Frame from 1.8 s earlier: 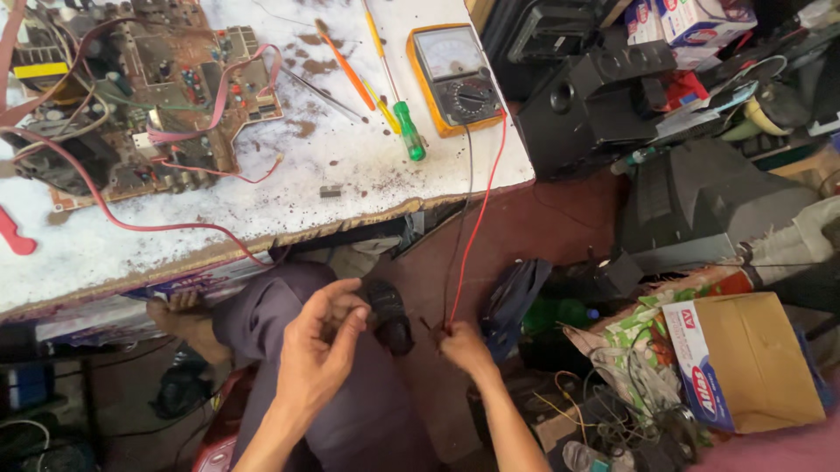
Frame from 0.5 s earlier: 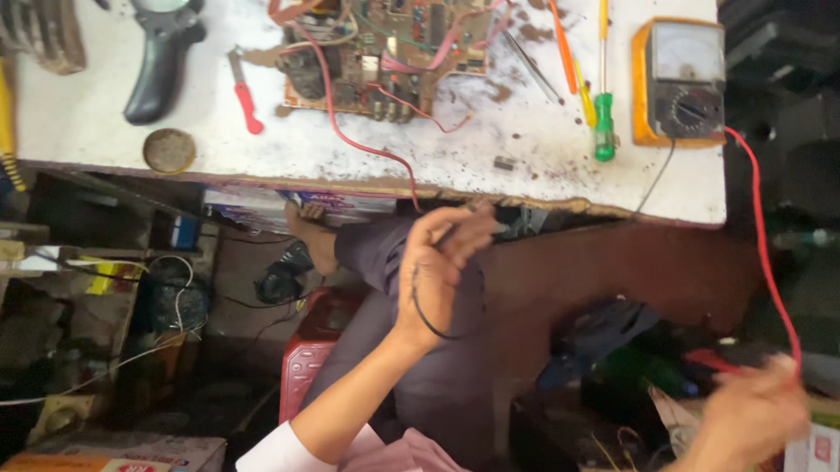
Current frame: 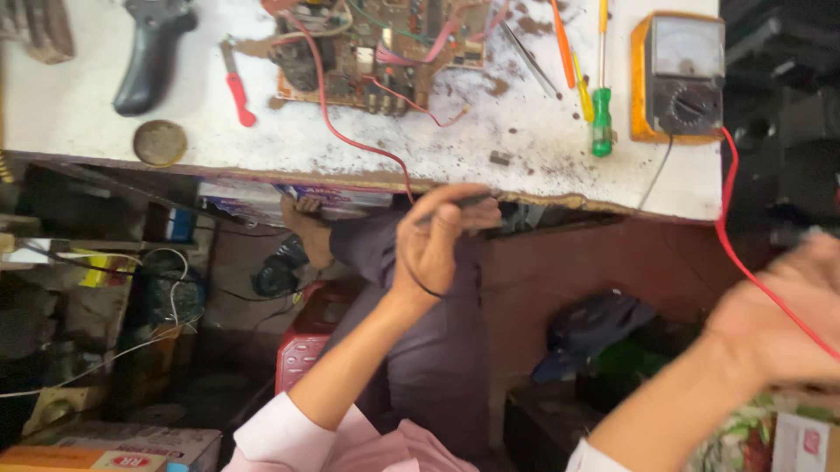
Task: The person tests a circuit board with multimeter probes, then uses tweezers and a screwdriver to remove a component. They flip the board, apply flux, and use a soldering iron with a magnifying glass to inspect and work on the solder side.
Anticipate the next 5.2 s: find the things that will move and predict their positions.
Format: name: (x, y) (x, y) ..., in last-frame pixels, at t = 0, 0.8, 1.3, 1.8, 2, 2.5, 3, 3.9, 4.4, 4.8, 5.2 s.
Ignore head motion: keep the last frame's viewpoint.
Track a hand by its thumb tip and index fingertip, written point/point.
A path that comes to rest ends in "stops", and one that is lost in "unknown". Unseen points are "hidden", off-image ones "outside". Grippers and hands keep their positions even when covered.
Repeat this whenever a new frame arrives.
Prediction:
red multimeter probe: (649, 303) (518, 168) (576, 159) (576, 160) (584, 162) (581, 165) (567, 187) (559, 189) (551, 189) stops
black multimeter probe: (449, 210) (463, 170) (472, 160) (401, 169) (463, 156) (462, 163) (468, 166) (464, 173) (465, 164) stops
left hand: (460, 207)/(476, 186) (480, 174)/(480, 159) (477, 176)/(490, 155) (439, 172)/(439, 162) (483, 164)/(486, 151) (472, 177)/(492, 162) (473, 178)/(490, 166) (465, 180)/(488, 164) (469, 173)/(475, 160) stops
right hand: (808, 289)/(799, 292) (503, 176)/(507, 164) (599, 164)/(586, 142) (578, 163)/(580, 150) (579, 167)/(585, 146) (584, 166)/(575, 154) (566, 175)/(560, 176) (553, 179)/(545, 180) (542, 180)/(536, 179) stops

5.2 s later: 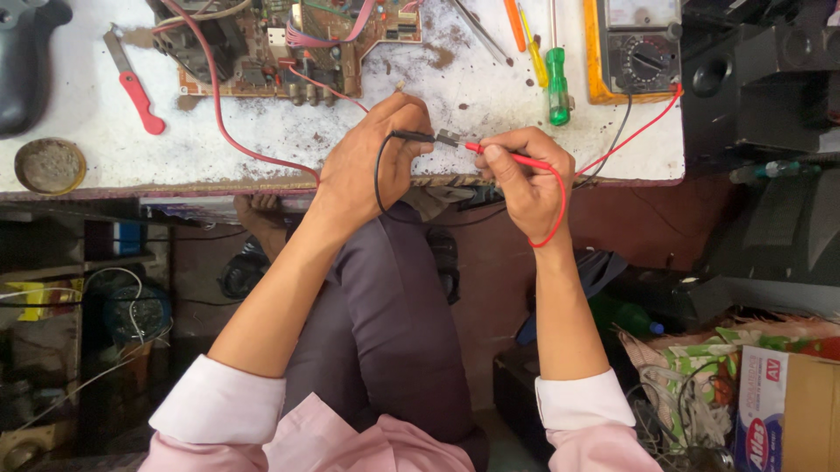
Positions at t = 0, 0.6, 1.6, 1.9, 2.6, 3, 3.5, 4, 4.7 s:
red multimeter probe: (505, 155) (497, 158) (484, 164) stops
right hand: (493, 147)/(488, 147) (480, 148)/(481, 148) (470, 152)/(470, 151) (469, 150)/(468, 150) (459, 155)/(463, 154) (458, 154)/(460, 153) (460, 155)/(462, 153) stops

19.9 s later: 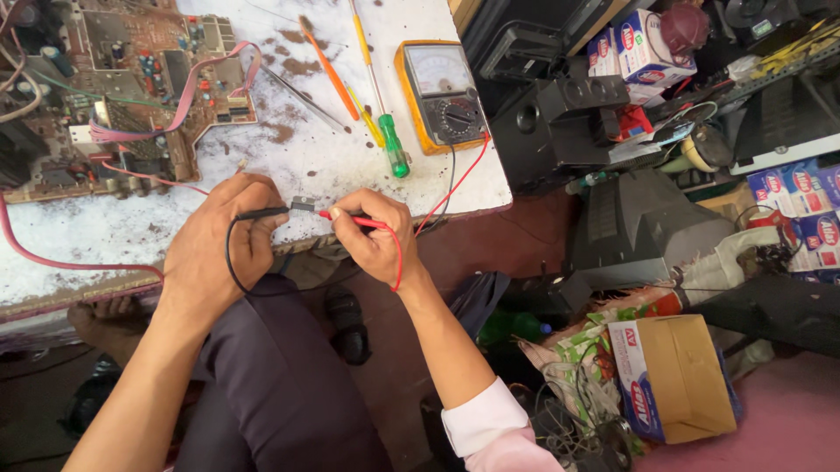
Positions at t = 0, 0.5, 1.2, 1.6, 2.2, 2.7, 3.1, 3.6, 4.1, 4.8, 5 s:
red multimeter probe: (354, 220) (359, 218) (362, 221) (358, 220) (357, 221) (406, 204) hidden hidden hidden hidden hidden
small dark electronic component: (303, 203) (303, 203) (303, 203) (303, 203) (303, 203) (303, 203) (303, 203) (316, 182) (271, 284) hidden hidden
left hand: (271, 220)/(273, 210) (281, 217)/(276, 208) (277, 220)/(278, 212) (272, 221)/(273, 211) (268, 221)/(273, 209) (279, 213)/(273, 203) (325, 295)/(324, 281) (350, 344)/(356, 324) (284, 293)/(284, 287) (97, 202)/outside (96, 165)/outside
right hand: (336, 210)/(341, 213) (342, 208)/(343, 211) (344, 210)/(345, 212) (339, 210)/(342, 213) (337, 210)/(342, 213) (397, 199)/(390, 194) (427, 254)/(412, 234) (315, 181)/(317, 167) (309, 259)/(304, 249) (294, 68)/(298, 61) (277, 30)/(280, 36)

